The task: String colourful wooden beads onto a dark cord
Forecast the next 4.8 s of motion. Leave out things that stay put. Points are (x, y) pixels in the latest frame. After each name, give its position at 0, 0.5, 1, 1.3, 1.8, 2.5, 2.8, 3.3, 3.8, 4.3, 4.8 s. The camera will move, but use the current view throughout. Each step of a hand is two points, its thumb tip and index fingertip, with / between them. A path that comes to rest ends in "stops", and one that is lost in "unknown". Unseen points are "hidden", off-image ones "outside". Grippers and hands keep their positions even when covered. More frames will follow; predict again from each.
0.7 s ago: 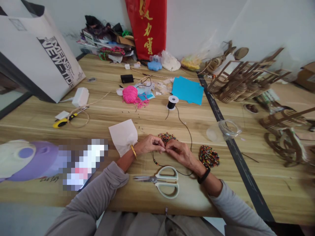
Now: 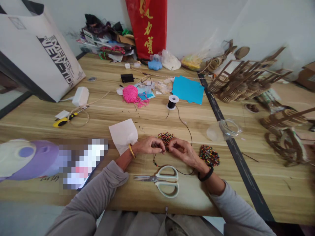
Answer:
right hand: (169, 149)/(169, 151) (168, 151)/(167, 152) (170, 150)/(169, 151) (178, 142)/(177, 142) (178, 149)/(177, 152) (175, 148)/(174, 150) (169, 149)/(168, 148) stops

